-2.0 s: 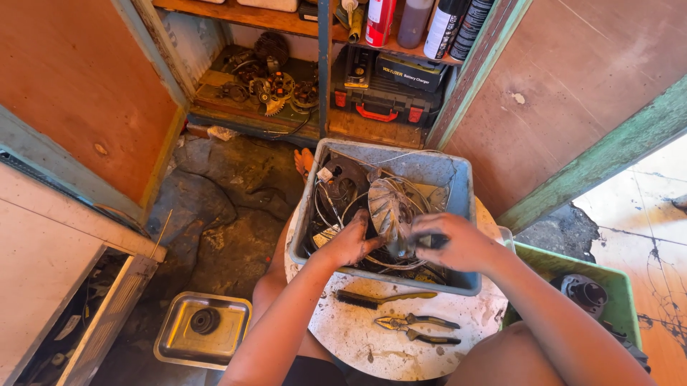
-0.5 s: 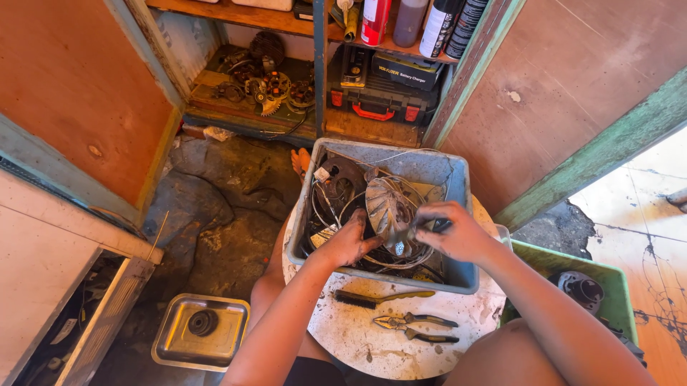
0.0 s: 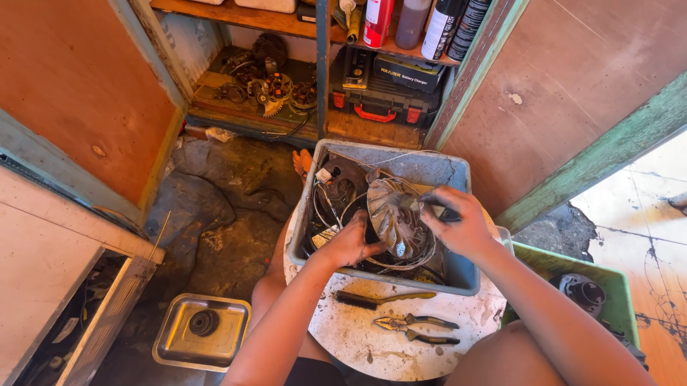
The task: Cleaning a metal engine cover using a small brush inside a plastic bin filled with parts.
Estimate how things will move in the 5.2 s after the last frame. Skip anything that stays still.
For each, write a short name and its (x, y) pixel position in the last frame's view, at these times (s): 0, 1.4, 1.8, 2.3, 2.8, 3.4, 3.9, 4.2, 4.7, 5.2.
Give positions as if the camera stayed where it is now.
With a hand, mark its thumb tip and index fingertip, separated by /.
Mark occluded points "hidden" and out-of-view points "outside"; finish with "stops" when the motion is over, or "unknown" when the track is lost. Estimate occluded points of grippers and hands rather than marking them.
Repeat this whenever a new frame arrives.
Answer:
round finned metal pulley plate: (393, 218) (394, 218) (389, 219) (392, 219) (370, 209) (360, 207) stops
small black-handled paintbrush: (427, 208) (416, 201) (496, 188) (486, 234) (446, 231) (403, 240) (409, 225) (409, 241) (406, 231) (405, 242)
left hand: (387, 246)/(371, 225) (388, 244)/(371, 226) (387, 241)/(371, 226) (384, 240)/(369, 225) (364, 220)/(358, 197) (354, 216)/(342, 195) stops
right hand: (421, 212)/(421, 206) (413, 201)/(418, 204) (494, 183)/(503, 183) (486, 236)/(491, 233) (449, 238)/(447, 234) (410, 237)/(410, 232) (412, 232)/(413, 231) (408, 239)/(408, 240) (405, 237)/(402, 238) (411, 243)/(408, 237)

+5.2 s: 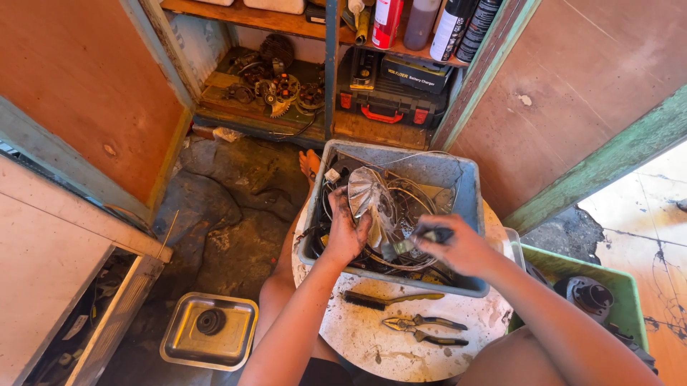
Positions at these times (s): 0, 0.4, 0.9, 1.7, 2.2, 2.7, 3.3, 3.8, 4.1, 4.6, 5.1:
small black-handled paintbrush: (415, 242) (418, 230) (420, 235) (417, 236) (422, 227) (423, 228) (423, 225) (417, 231) (417, 231) (425, 222) (430, 217)
right hand: (422, 244)/(418, 237) (421, 236)/(417, 240) (415, 239)/(413, 242) (422, 243)/(412, 237) (416, 231)/(411, 229) (424, 238)/(420, 225) (420, 226)/(419, 227) (419, 233)/(416, 236) (419, 234)/(416, 234) (432, 224)/(430, 230) (428, 218)/(427, 222)

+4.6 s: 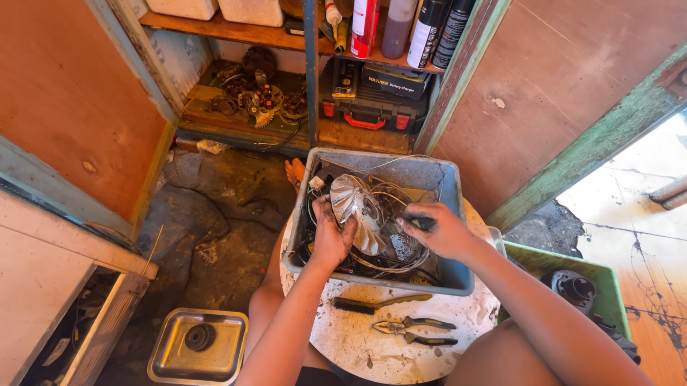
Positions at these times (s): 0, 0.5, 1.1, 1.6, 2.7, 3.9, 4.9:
round finned metal pulley plate: (356, 213) (357, 214) (357, 214) (359, 213) (367, 217) (373, 220) (375, 221)
small black-handled paintbrush: (406, 224) (410, 218) (405, 217) (396, 225) (401, 214) (417, 203) (417, 205)
left hand: (351, 219)/(333, 201) (355, 219)/(335, 200) (349, 227)/(341, 208) (349, 227)/(345, 211) (355, 228)/(349, 225) (364, 235)/(359, 227) (365, 236)/(357, 231)
right hand: (413, 225)/(412, 231) (408, 219)/(407, 223) (403, 213)/(408, 221) (394, 226)/(397, 233) (400, 211)/(406, 219) (421, 193)/(426, 203) (418, 207)/(418, 203)

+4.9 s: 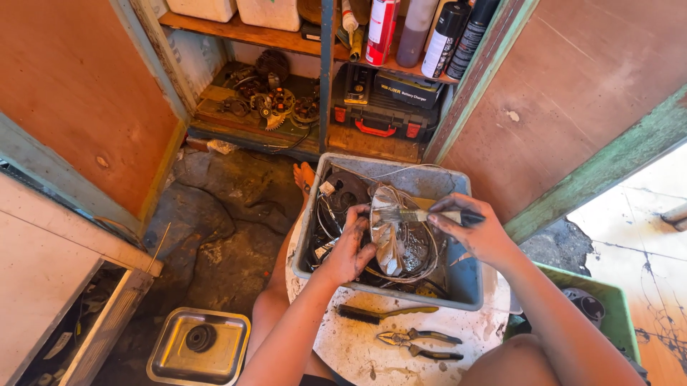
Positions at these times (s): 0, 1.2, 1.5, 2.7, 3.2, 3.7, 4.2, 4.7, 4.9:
small black-handled paintbrush: (432, 216) (429, 224) (429, 227) (419, 230) (422, 223) (445, 208) (436, 205) (432, 207) (432, 210)
right hand: (432, 218)/(433, 214) (422, 235)/(424, 226) (421, 240)/(419, 234) (411, 240)/(406, 238) (420, 231)/(418, 227) (442, 204)/(445, 206) (426, 212)/(428, 210) (421, 214)/(424, 216) (420, 216)/(423, 215)

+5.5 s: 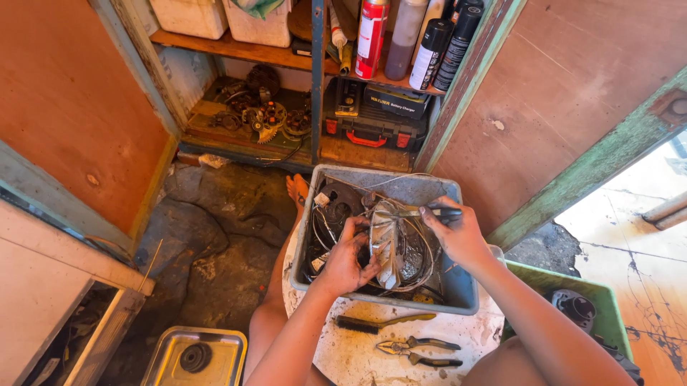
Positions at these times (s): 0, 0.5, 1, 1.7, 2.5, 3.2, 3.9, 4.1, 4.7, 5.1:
small black-handled paintbrush: (426, 212) (427, 207) (422, 214) (418, 230) (422, 230) (422, 225) (425, 230) (421, 232) (427, 229) (429, 217)
right hand: (423, 214)/(424, 214) (423, 206)/(422, 206) (417, 220)/(418, 214) (414, 229)/(417, 232) (421, 227)/(420, 232) (415, 234)/(417, 228) (421, 237)/(420, 238) (415, 244)/(416, 241) (422, 242)/(422, 238) (418, 226)/(418, 217)

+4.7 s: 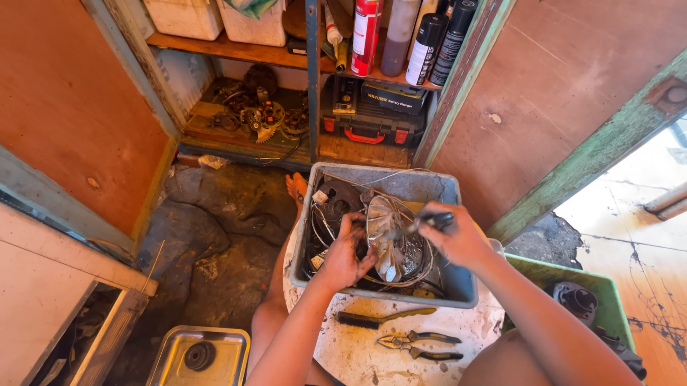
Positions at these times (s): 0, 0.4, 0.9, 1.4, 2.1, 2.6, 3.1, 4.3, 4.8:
round finned metal pulley plate: (385, 238) (392, 244) (395, 243) (394, 237) (387, 236) (392, 244) (394, 251) (392, 245) (393, 241)
small black-handled paintbrush: (423, 223) (425, 211) (435, 215) (438, 216) (427, 219) (419, 230) (454, 210) (501, 213) (450, 214)
left hand: (376, 254)/(364, 249) (381, 262)/(369, 257) (378, 262)/(371, 251) (381, 257)/(375, 242) (371, 242)/(362, 227) (391, 254)/(370, 224) (388, 253)/(372, 234) (383, 251)/(369, 225) (385, 248)/(368, 231)
right hand: (418, 235)/(418, 232) (415, 220)/(415, 211) (426, 229)/(427, 220) (428, 233)/(430, 222) (411, 225)/(427, 227) (411, 238)/(417, 229) (444, 205)/(449, 193) (499, 212)/(499, 213) (443, 213)/(442, 215)

